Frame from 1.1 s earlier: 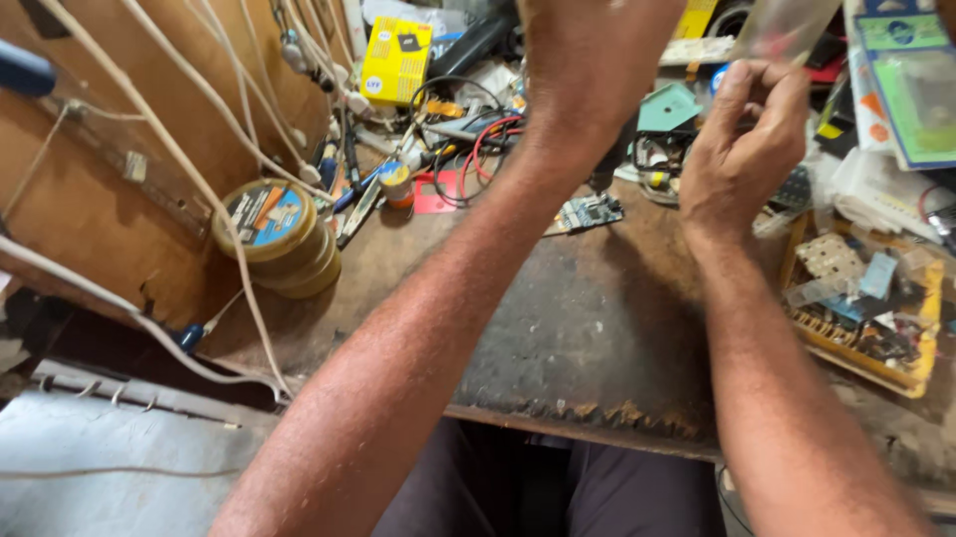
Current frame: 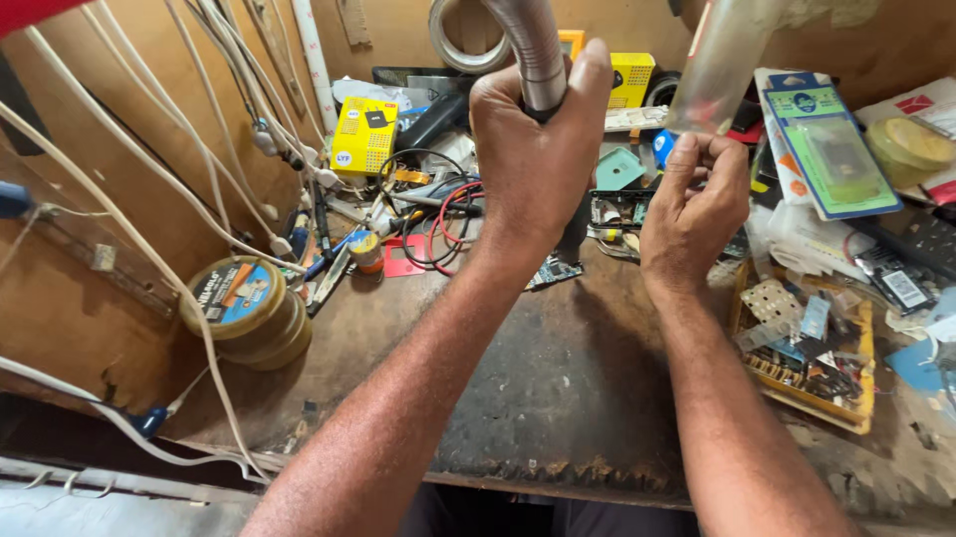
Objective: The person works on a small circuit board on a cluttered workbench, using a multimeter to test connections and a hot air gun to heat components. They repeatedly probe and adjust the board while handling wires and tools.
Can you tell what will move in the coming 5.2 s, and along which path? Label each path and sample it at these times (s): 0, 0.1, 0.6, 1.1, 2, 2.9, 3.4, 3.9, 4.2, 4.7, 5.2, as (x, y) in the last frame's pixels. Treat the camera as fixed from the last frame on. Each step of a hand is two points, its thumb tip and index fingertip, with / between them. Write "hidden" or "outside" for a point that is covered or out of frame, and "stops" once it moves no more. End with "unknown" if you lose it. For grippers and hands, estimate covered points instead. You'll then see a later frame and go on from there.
hot air gun with red hose: (550, 127) (532, 114) (535, 125) (501, 108) (518, 111) (522, 100) (520, 98) (537, 97) (554, 100) (550, 106) (532, 104)
left hand: (581, 47)/(584, 121) (576, 35)/(578, 110) (580, 45)/(580, 118) (554, 31)/(565, 112) (569, 43)/(580, 125) (563, 37)/(562, 107) (561, 36)/(558, 109) (579, 36)/(575, 106) (588, 35)/(591, 109) (587, 40)/(587, 110) (579, 39)/(589, 111)
right hand: (686, 135)/(690, 148) (690, 133)/(694, 147) (662, 141)/(673, 163) (667, 147)/(675, 163) (668, 141)/(675, 159) stops

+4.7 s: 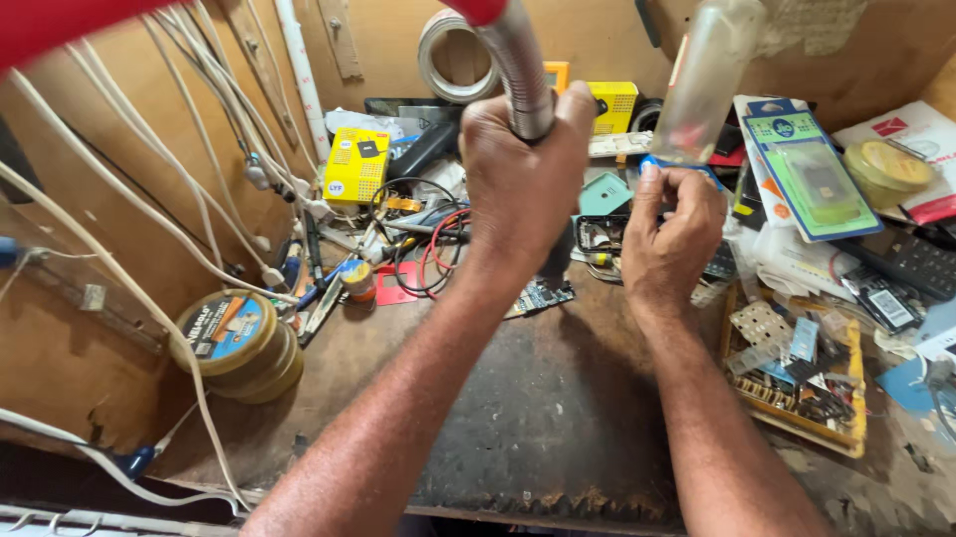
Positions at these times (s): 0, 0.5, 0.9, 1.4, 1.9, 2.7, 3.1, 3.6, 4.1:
hot air gun with red hose: (535, 143) (517, 143) (529, 150) (521, 148) (499, 140) (515, 146) (493, 143) (491, 139) (511, 145)
left hand: (568, 82)/(570, 147) (560, 82)/(573, 148) (564, 88)/(568, 161) (567, 90)/(573, 159) (540, 85)/(550, 155) (547, 83)/(553, 153) (538, 88)/(552, 157) (532, 84)/(543, 145) (547, 85)/(555, 154)

